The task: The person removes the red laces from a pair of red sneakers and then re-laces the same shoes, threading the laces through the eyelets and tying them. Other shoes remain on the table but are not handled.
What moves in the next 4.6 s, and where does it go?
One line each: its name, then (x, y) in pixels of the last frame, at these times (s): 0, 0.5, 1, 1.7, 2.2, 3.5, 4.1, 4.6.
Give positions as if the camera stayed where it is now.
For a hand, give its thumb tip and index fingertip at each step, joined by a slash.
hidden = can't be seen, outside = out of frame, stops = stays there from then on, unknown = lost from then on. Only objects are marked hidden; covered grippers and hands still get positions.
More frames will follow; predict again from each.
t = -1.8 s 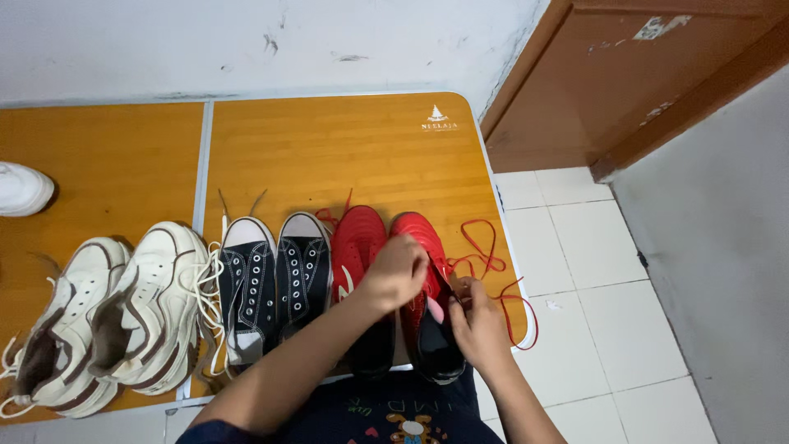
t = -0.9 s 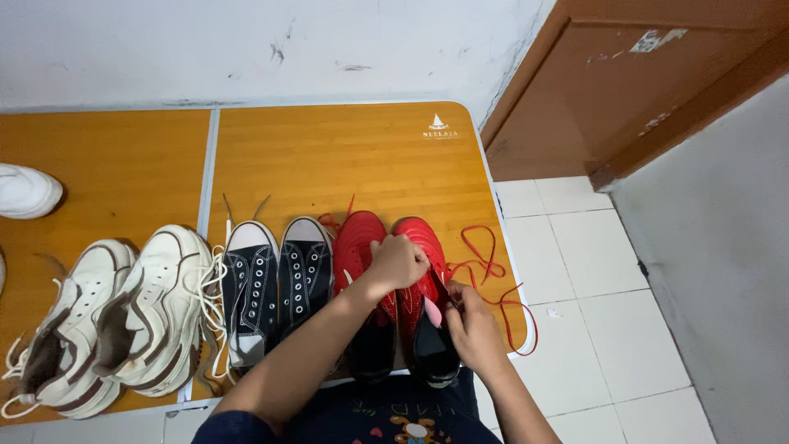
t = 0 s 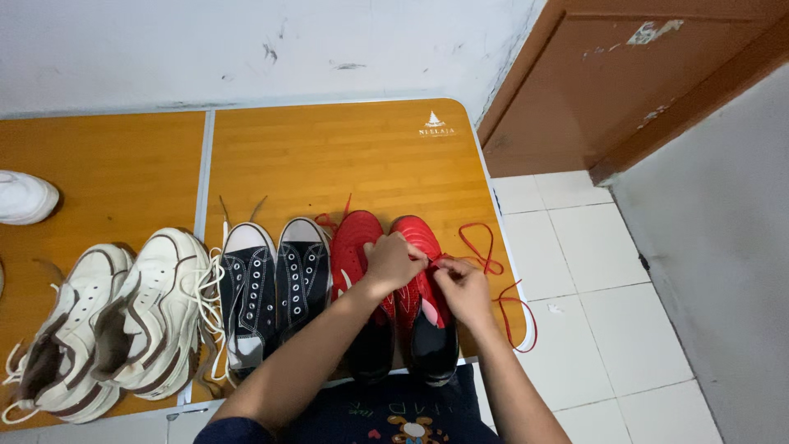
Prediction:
red shoelace: (466, 260) (452, 261) (454, 259) (384, 245) (429, 262) (403, 312) (432, 274) (441, 272)
left hand: (425, 263)/(423, 261) (429, 271)/(423, 269) (431, 258)/(428, 251) (232, 202)/(288, 217) (422, 309)/(397, 304) (395, 259)/(400, 272) (414, 252)/(425, 239) (446, 255)/(460, 237)
right hand: (438, 272)/(440, 263) (451, 271)/(442, 272) (450, 269)/(441, 272) (443, 268)/(440, 261) (460, 261)/(458, 263) (412, 335)/(406, 328) (466, 307)/(467, 298) (461, 268)/(458, 258)

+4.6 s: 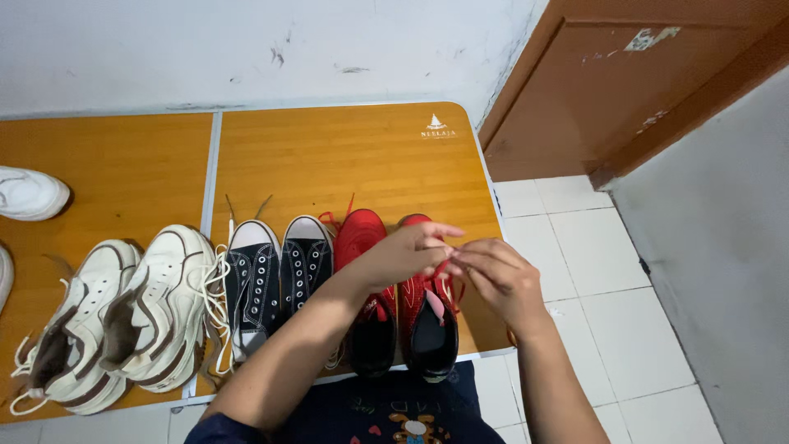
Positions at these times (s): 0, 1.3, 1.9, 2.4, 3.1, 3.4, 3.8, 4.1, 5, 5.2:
red shoelace: (441, 269) (437, 259) (420, 262) (417, 262) (410, 254) (411, 257) (408, 261) (415, 259) (422, 260) (423, 260)
left hand: (446, 252)/(460, 235) (427, 270)/(410, 269) (419, 274)/(410, 274) (416, 275)/(411, 276) (283, 191)/(284, 197) (400, 259)/(397, 243) (323, 283)/(317, 273) (409, 270)/(396, 262) (414, 248)/(395, 260) (418, 261)/(400, 266)
right hand: (460, 265)/(457, 255) (445, 259)/(441, 265) (427, 263)/(427, 262) (423, 263)/(422, 261) (429, 287)/(446, 255) (430, 291)/(449, 277) (432, 295)/(445, 297) (431, 295)/(441, 298) (439, 290)/(444, 290) (439, 285)/(443, 284)

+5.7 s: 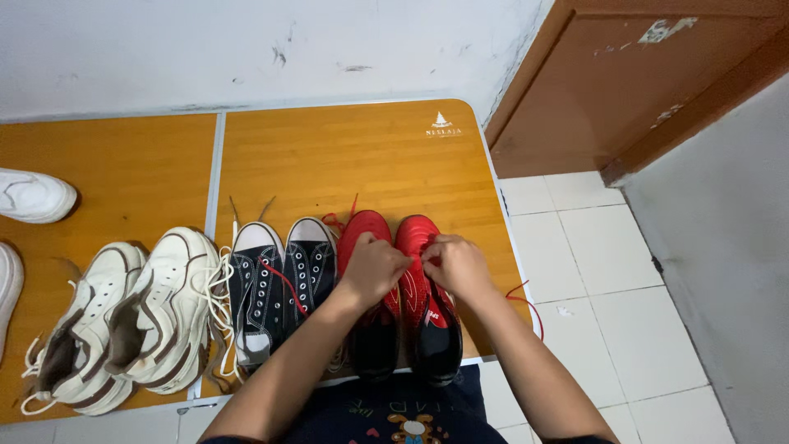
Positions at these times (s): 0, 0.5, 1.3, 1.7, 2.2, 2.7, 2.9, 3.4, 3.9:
left hand: (406, 268)/(411, 265) (418, 264)/(406, 263) (414, 265)/(401, 263) (406, 267)/(395, 269) (412, 262)/(402, 257) (424, 260)/(412, 268) (417, 263)/(408, 261) (409, 270)/(399, 270) (406, 267)/(396, 272)
right hand: (427, 267)/(428, 259) (428, 268)/(429, 262) (426, 268)/(426, 260) (425, 264)/(427, 259) (427, 265)/(429, 260) (427, 264)/(429, 259) (431, 268)/(436, 263) (438, 259)/(446, 256) (446, 264)/(448, 265)

